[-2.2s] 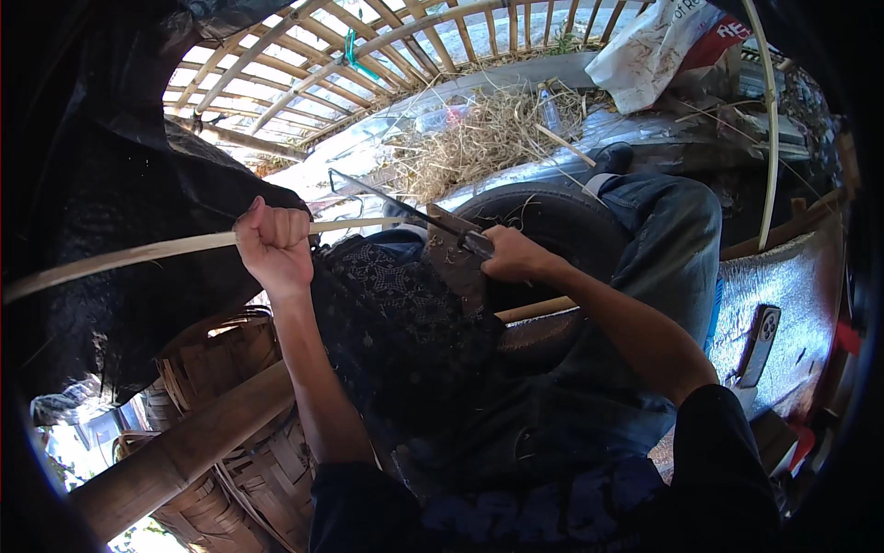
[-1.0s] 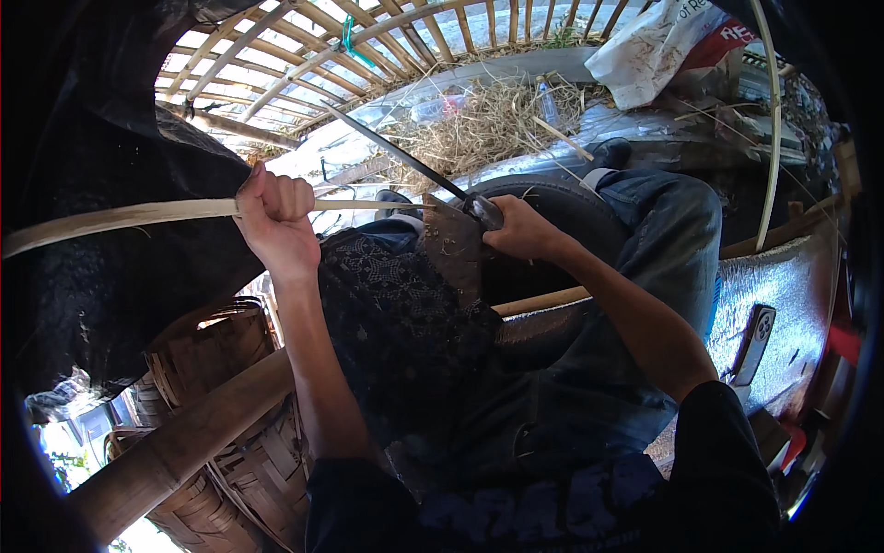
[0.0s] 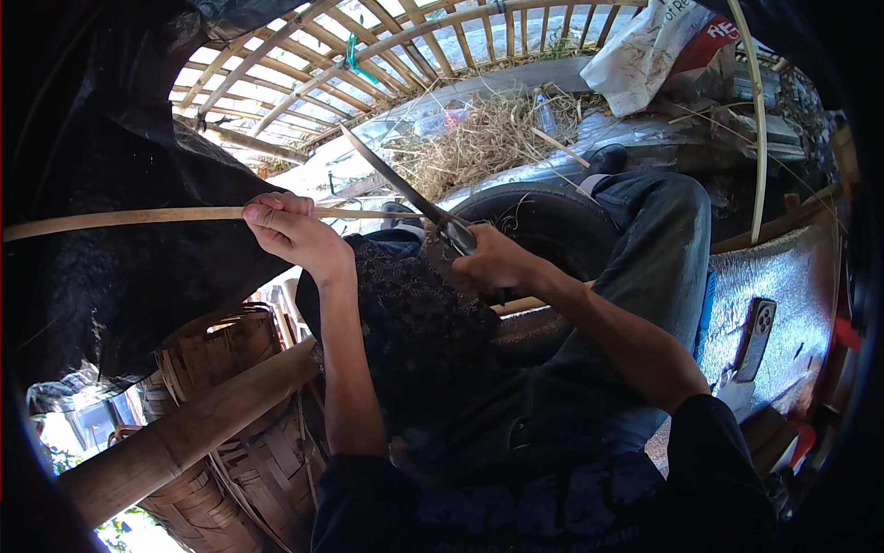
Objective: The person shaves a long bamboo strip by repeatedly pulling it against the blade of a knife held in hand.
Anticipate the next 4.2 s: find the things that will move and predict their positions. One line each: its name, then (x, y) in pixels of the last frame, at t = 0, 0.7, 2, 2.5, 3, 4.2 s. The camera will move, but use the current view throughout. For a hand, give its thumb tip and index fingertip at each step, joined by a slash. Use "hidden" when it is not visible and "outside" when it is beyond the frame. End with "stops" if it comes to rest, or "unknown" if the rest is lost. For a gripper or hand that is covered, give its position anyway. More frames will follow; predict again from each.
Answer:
long knife with metal handle: (418, 200) (413, 211) (416, 189) (422, 214) (431, 223) (444, 192)
left hand: (244, 208)/(280, 205) (245, 207)/(285, 203) (240, 217)/(278, 210) (241, 213)/(281, 205) (242, 209)/(286, 205) (268, 193)/(276, 192)
right hand: (461, 268)/(464, 268) (460, 280)/(459, 277) (469, 259)/(473, 257) (467, 275)/(469, 271) (472, 272)/(476, 270) (490, 253)/(496, 252)

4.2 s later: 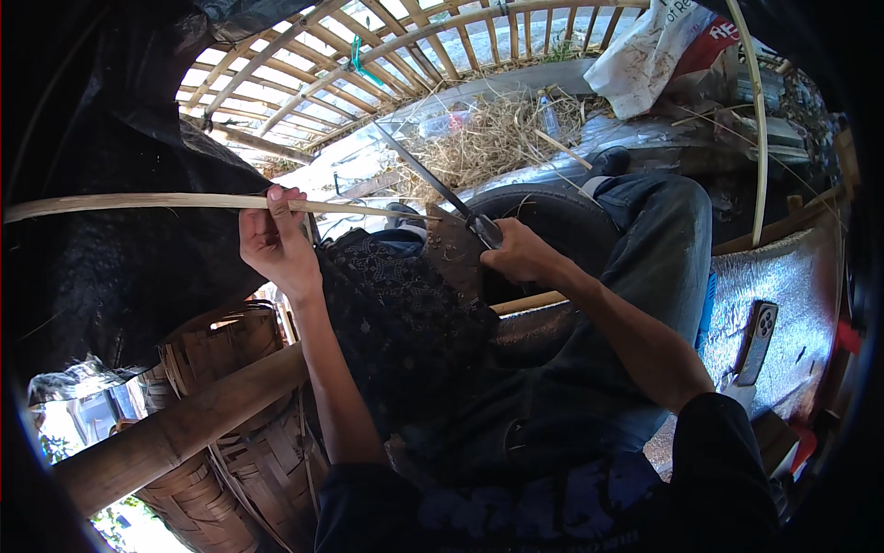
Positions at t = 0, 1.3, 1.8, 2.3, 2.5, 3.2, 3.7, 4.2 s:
long bamboo strip: (232, 202) (97, 243) (81, 247) (83, 232) (48, 234) hidden (24, 211) (104, 184)
long knife with metal handle: (445, 192) (444, 180) (444, 179) (446, 180) (449, 175) (376, 185) (343, 192) (407, 213)
left hand: (272, 190)/(280, 190) (108, 190)/(135, 244) (90, 186)/(118, 245) (100, 173)/(125, 236) (55, 186)/(87, 233) unknown
right hand: (490, 253)/(496, 252) (494, 248)/(502, 254) (496, 246)/(506, 254) (500, 248)/(512, 257) (502, 244)/(516, 256) (468, 311)/(463, 284) (440, 327)/(443, 310) (475, 340)/(476, 323)

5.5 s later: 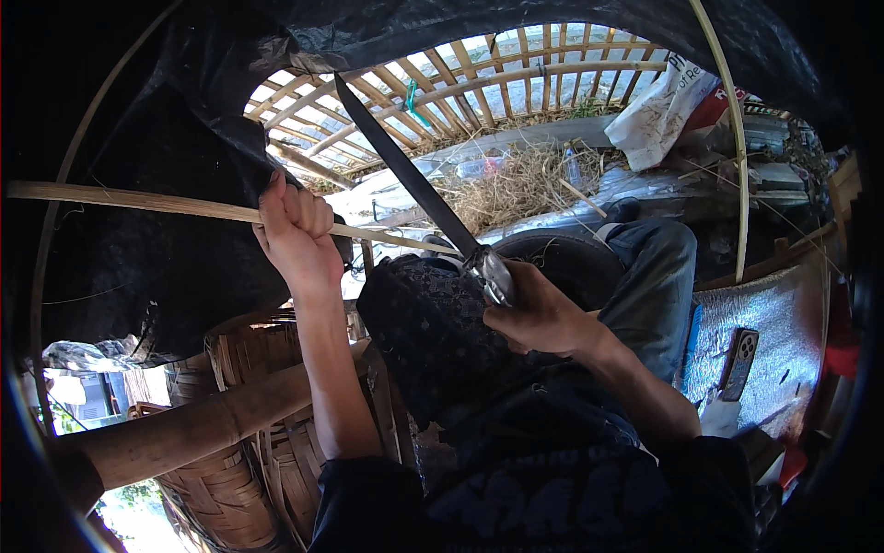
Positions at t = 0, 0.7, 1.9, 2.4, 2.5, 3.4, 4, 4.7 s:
long bamboo strip: (243, 214) hidden (260, 199) (258, 205) hidden hidden hidden hidden
long knife with metal handle: (435, 207) (455, 253) (444, 206) (445, 201) (450, 253) (432, 222) (456, 255) (461, 227)
right hand: (490, 314)/(489, 309) (488, 325)/(486, 314) (490, 311)/(489, 300) (487, 307)/(483, 294) (483, 318)/(483, 311) (482, 309)/(486, 287) (491, 318)/(495, 304) (501, 304)/(501, 302)

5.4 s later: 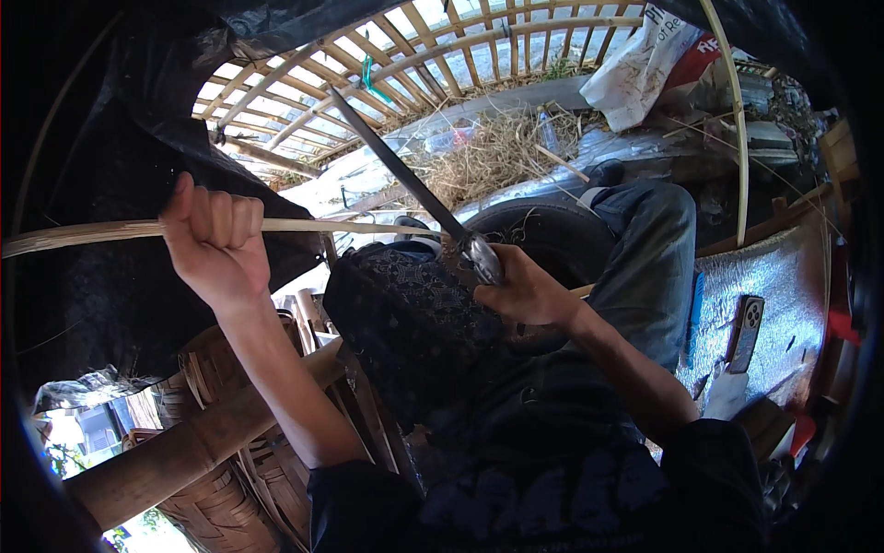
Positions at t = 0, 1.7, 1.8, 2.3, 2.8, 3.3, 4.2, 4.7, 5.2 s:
long bamboo strip: (152, 228) (249, 229) (239, 246) (246, 229) (258, 222) (263, 218) (244, 230) (246, 232) (253, 219)
long knife with metal handle: (425, 198) (428, 236) (430, 206) (445, 206) (434, 193) (414, 193) (414, 207) (412, 201) (415, 209)
left hand: (174, 184)/(194, 246) (275, 197)/(281, 249) (270, 203)/(277, 253) (277, 190)/(285, 244) (294, 184)/(294, 237) (298, 180)/(297, 234) (272, 189)/(280, 242) (273, 187)/(283, 241) (284, 178)/(291, 232)
right hand: (488, 278)/(485, 268) (476, 294)/(469, 286) (474, 282)/(469, 273) (489, 288)/(487, 271) (483, 283)/(482, 280) (464, 283)/(462, 277) (451, 281)/(456, 280) (461, 276)/(468, 263) (472, 287)/(471, 261)

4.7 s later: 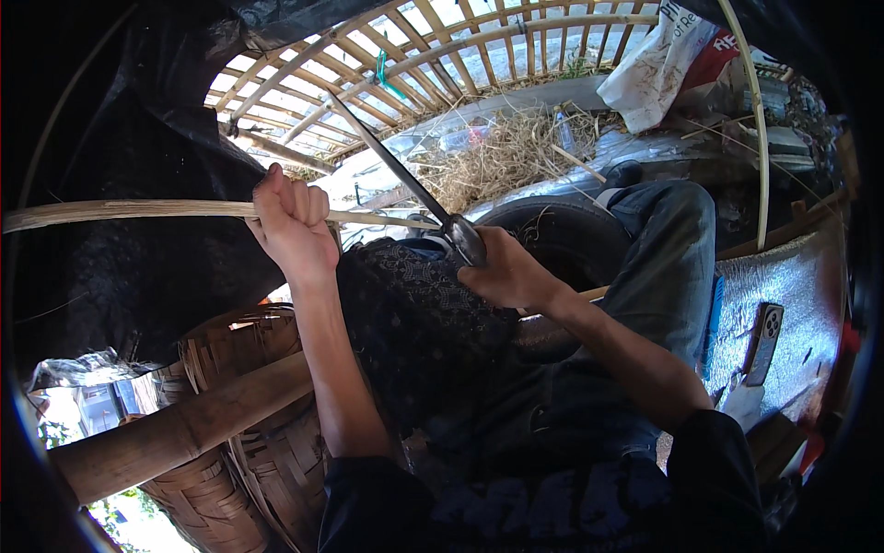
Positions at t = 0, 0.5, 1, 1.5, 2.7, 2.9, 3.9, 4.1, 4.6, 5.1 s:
long bamboo strip: (239, 210) (246, 197) (252, 187) (241, 205) (235, 199) (234, 199) (232, 201) (238, 199) (226, 199) (267, 205)
long knife with metal handle: (417, 189) (420, 198) (451, 204) (452, 189) (451, 230) (448, 202) (434, 199) (455, 231) stops
left hand: (268, 165)/(277, 222) (280, 156)/(285, 212) (288, 152)/(288, 209) (278, 168)/(282, 227) (264, 163)/(270, 219) unknown
right hand: (467, 270)/(474, 257) (477, 282)/(478, 254) (495, 277)/(498, 273) (497, 265)/(501, 273) (489, 286)/(486, 283) (490, 273)/(485, 271) (486, 273)/(484, 263) (494, 285)/(496, 275) (499, 279)/(503, 273) (515, 277)/(518, 272)

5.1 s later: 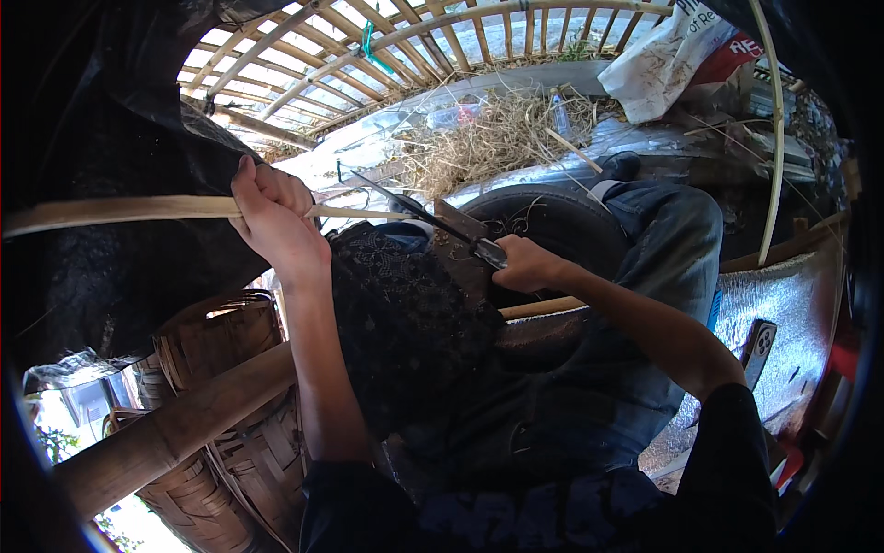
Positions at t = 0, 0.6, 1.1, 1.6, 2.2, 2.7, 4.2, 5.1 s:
long bamboo strip: (221, 207) (218, 214) (214, 219) (210, 223) (213, 198) (180, 129) (95, 228) (102, 226)
long knife with metal handle: (437, 223) (446, 225) (454, 225) (437, 210) (446, 173) (465, 170) (336, 219) (334, 208)
right hand: (500, 273)/(504, 267) (507, 264)/(505, 253) (516, 263)/(514, 254) (506, 261)/(502, 252) (511, 241)/(510, 233) (528, 288)/(532, 245) (443, 358)/(452, 323) (431, 347)/(436, 313)

